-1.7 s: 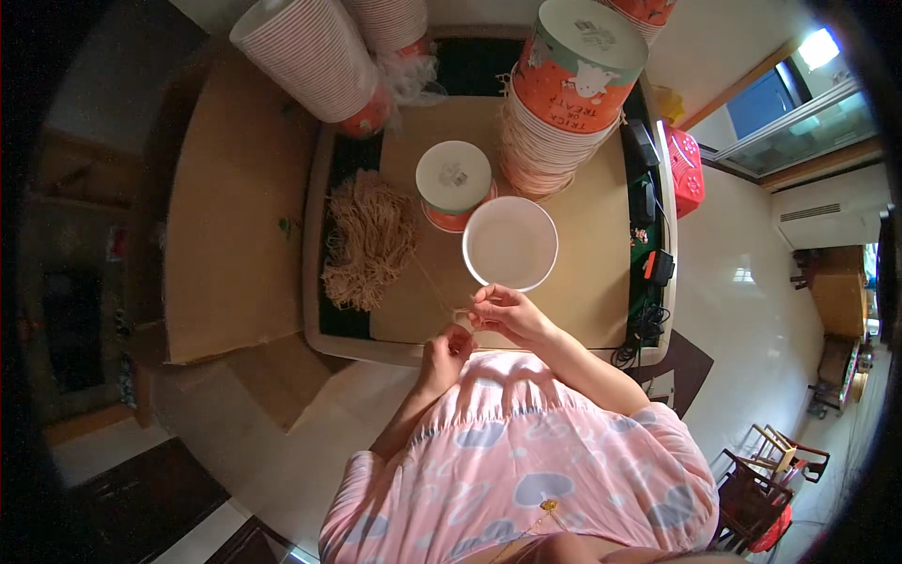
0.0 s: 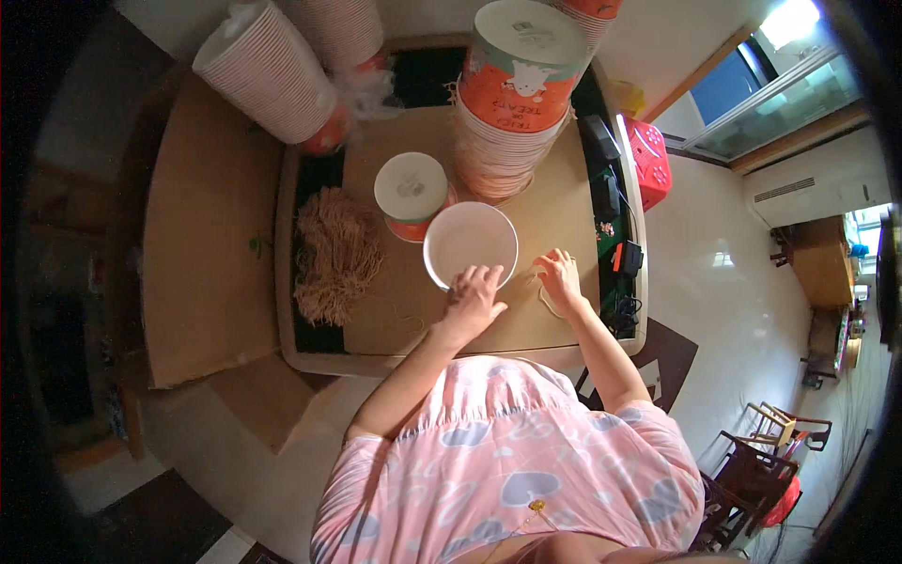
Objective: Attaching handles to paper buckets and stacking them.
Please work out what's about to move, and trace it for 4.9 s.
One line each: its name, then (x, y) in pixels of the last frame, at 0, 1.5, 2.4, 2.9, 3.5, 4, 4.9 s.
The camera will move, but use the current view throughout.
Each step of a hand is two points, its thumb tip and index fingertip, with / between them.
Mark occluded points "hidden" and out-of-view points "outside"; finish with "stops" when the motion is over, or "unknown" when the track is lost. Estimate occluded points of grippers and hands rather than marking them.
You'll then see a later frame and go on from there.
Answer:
orange paper bucket with white interior: (471, 247) (449, 264) (460, 272) stops
beige twine handle: (543, 295) (547, 287) (513, 288) (507, 284) (498, 283) stops
left hand: (499, 289)/(499, 271) (469, 289)/(474, 270) (494, 278)/(497, 280) (493, 276)/(495, 280) (486, 270)/(489, 276) (494, 273)/(492, 285) (491, 271)/(490, 276)
right hand: (541, 273)/(539, 269) (487, 287)/(486, 279) (519, 276)/(517, 269) (504, 280)/(497, 256) (499, 282)/(501, 277) stops

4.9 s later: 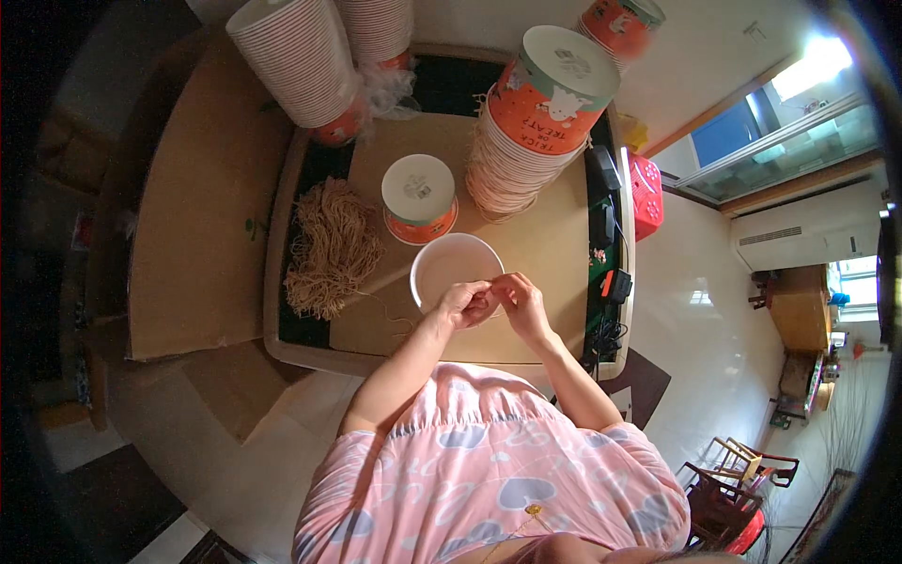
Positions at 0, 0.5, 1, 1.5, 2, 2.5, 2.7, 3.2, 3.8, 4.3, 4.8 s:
beige twine handle: (492, 288) (499, 303) (496, 303) (492, 297) (490, 299) (481, 296) stops
left hand: (486, 282)/(486, 287) (494, 297)/(496, 297) (494, 300)/(492, 297) (490, 294)/(489, 293) (484, 293)/(483, 293) (472, 290)/(472, 291) (469, 289)/(470, 289) (469, 289)/(467, 290) (472, 287)/(472, 290) (467, 288)/(467, 288) (469, 282)/(467, 285)

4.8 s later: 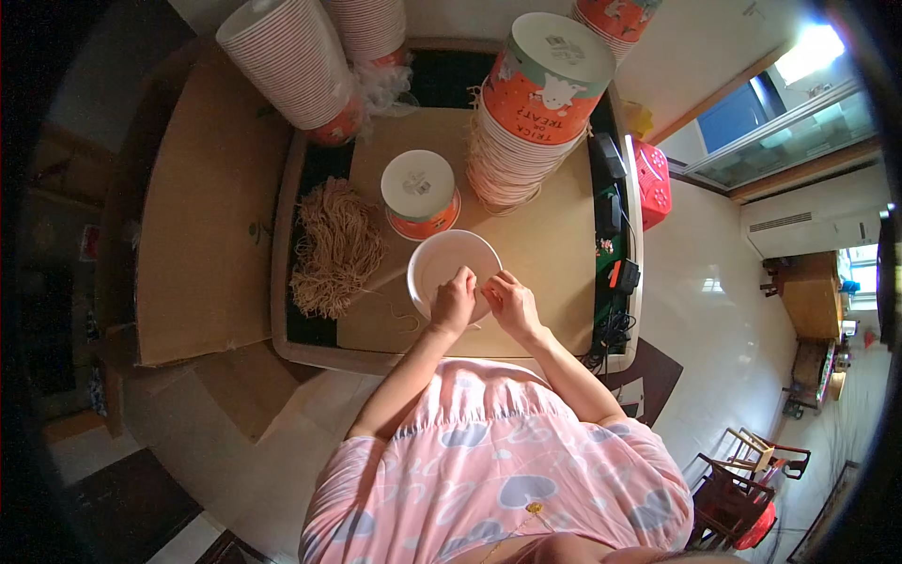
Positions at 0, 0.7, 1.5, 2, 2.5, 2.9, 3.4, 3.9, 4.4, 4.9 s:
orange paper bucket with white interior: (454, 276) (439, 272) (450, 271) (500, 270) (497, 271) (492, 253) (467, 248) (473, 252) (495, 261) (513, 262)
beige twine handle: (479, 292) (484, 282) (510, 303) (498, 253) (521, 262) (535, 303) (504, 318) (466, 255) (486, 266) (488, 275)
left hand: (471, 278)/(470, 280) (482, 276)/(476, 277) (520, 328)/(515, 327) (459, 278)/(473, 273) (453, 290)/(468, 279) (482, 300)/(480, 301) (504, 276)/(497, 280) (490, 280)/(502, 263) (505, 282)/(506, 272) (491, 274)/(481, 235)
right hand: (487, 292)/(488, 290) (493, 279)/(494, 282) (504, 288)/(505, 285) (540, 227)/(539, 222) (526, 303)/(525, 298) (559, 349)/(556, 344) (559, 378)/(554, 380) (513, 291)/(514, 263) (511, 286)/(516, 242) (512, 294)/(512, 287)

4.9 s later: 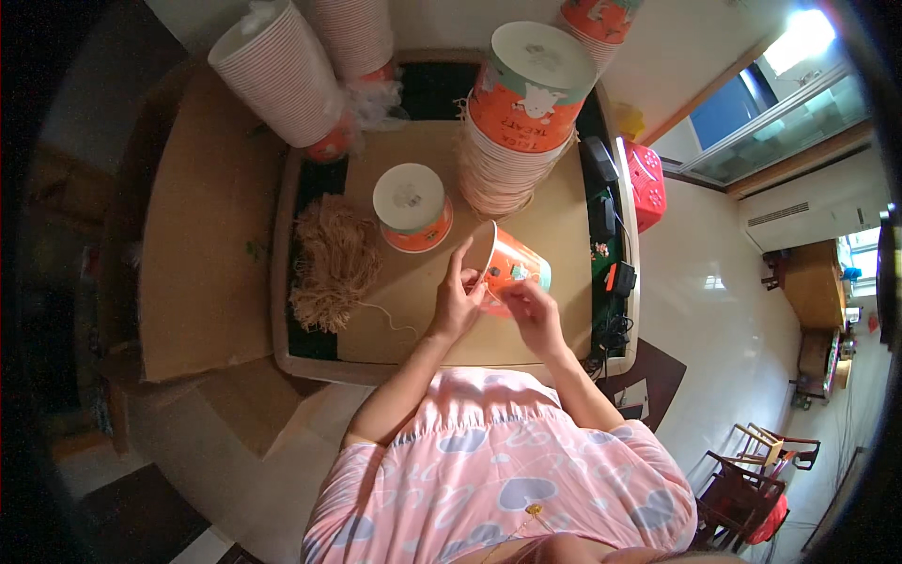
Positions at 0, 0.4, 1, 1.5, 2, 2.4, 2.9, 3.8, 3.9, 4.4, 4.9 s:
orange paper bucket with white interior: (505, 269) (494, 278) (477, 270) (464, 266) (458, 279) stops
beige twine handle: (481, 283) (484, 281) (463, 272) (455, 269) (462, 282) (460, 286) (493, 295) (494, 283) stops
left hand: (485, 282)/(472, 244) (483, 282)/(488, 271) (486, 284)/(488, 275) (491, 290)/(495, 280) (491, 299)/(495, 294) (492, 305)/(497, 296) (486, 298)/(488, 293) stops
right hand: (505, 301)/(504, 295) (507, 288)/(504, 283) (509, 282)/(511, 277) (508, 287)/(509, 282) (506, 302)/(507, 298) (509, 303)/(509, 299) (508, 297)/(511, 289) (493, 286)/(493, 285) (495, 284)/(494, 284) (503, 278)/(502, 276) (506, 282)/(505, 279)

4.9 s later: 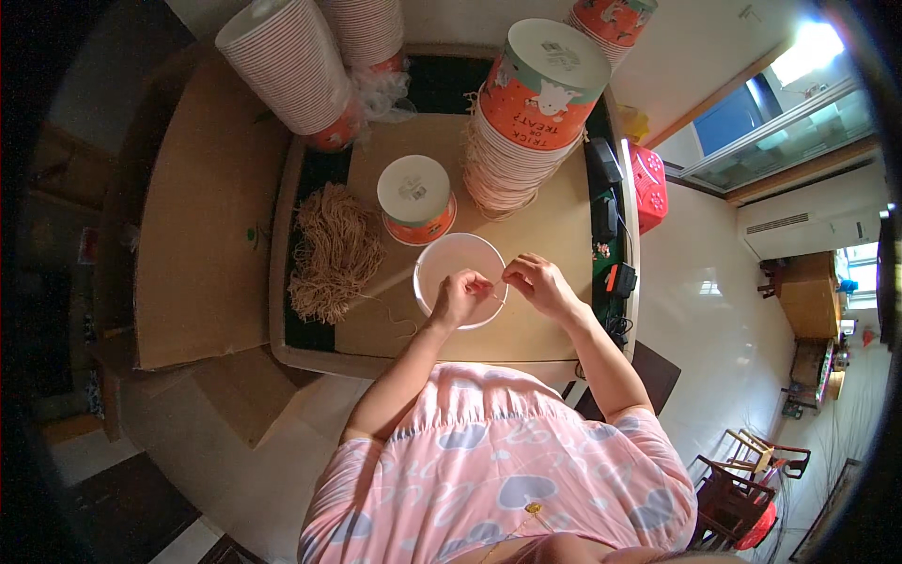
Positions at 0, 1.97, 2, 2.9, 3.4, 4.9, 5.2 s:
right hand: (510, 279)/(509, 276) (500, 290)/(498, 287) (500, 291)/(498, 287) (497, 297)/(495, 287) stops

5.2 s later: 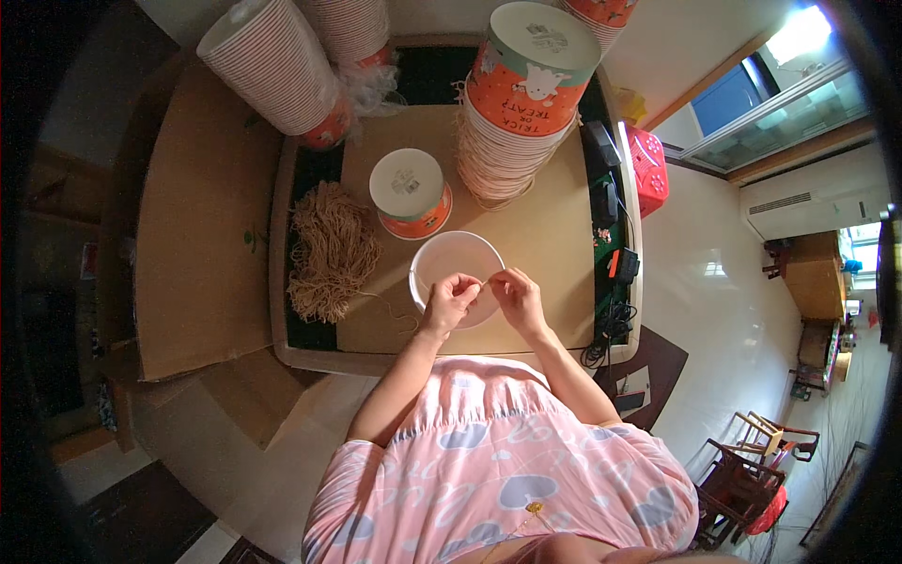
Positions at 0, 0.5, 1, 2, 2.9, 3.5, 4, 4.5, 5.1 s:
orange paper bucket with white interior: (457, 279) (457, 278) (458, 278) (461, 288) (468, 306) (489, 321) (562, 197) (547, 45) (537, 62)
beige twine handle: (483, 283) (486, 282) (486, 283) (494, 286) (518, 299) (544, 275) (577, 242) (541, 117) hidden
left hand: (477, 288)/(480, 287) (481, 285)/(478, 278) (471, 274)/(471, 270) (492, 291)/(489, 291) (462, 299)/(461, 287) (430, 315)/(439, 321) (475, 195)/(484, 145) (476, 41)/(478, 7) (381, 211)/(379, 200)
right hand: (493, 285)/(493, 282) (495, 289)/(494, 284) (506, 287)/(506, 284) (501, 290)/(498, 285) (522, 272)/(523, 265) (516, 307)/(520, 312) (678, 194)/(635, 169) (607, 54)/(610, 28) (564, 177)/(559, 159)

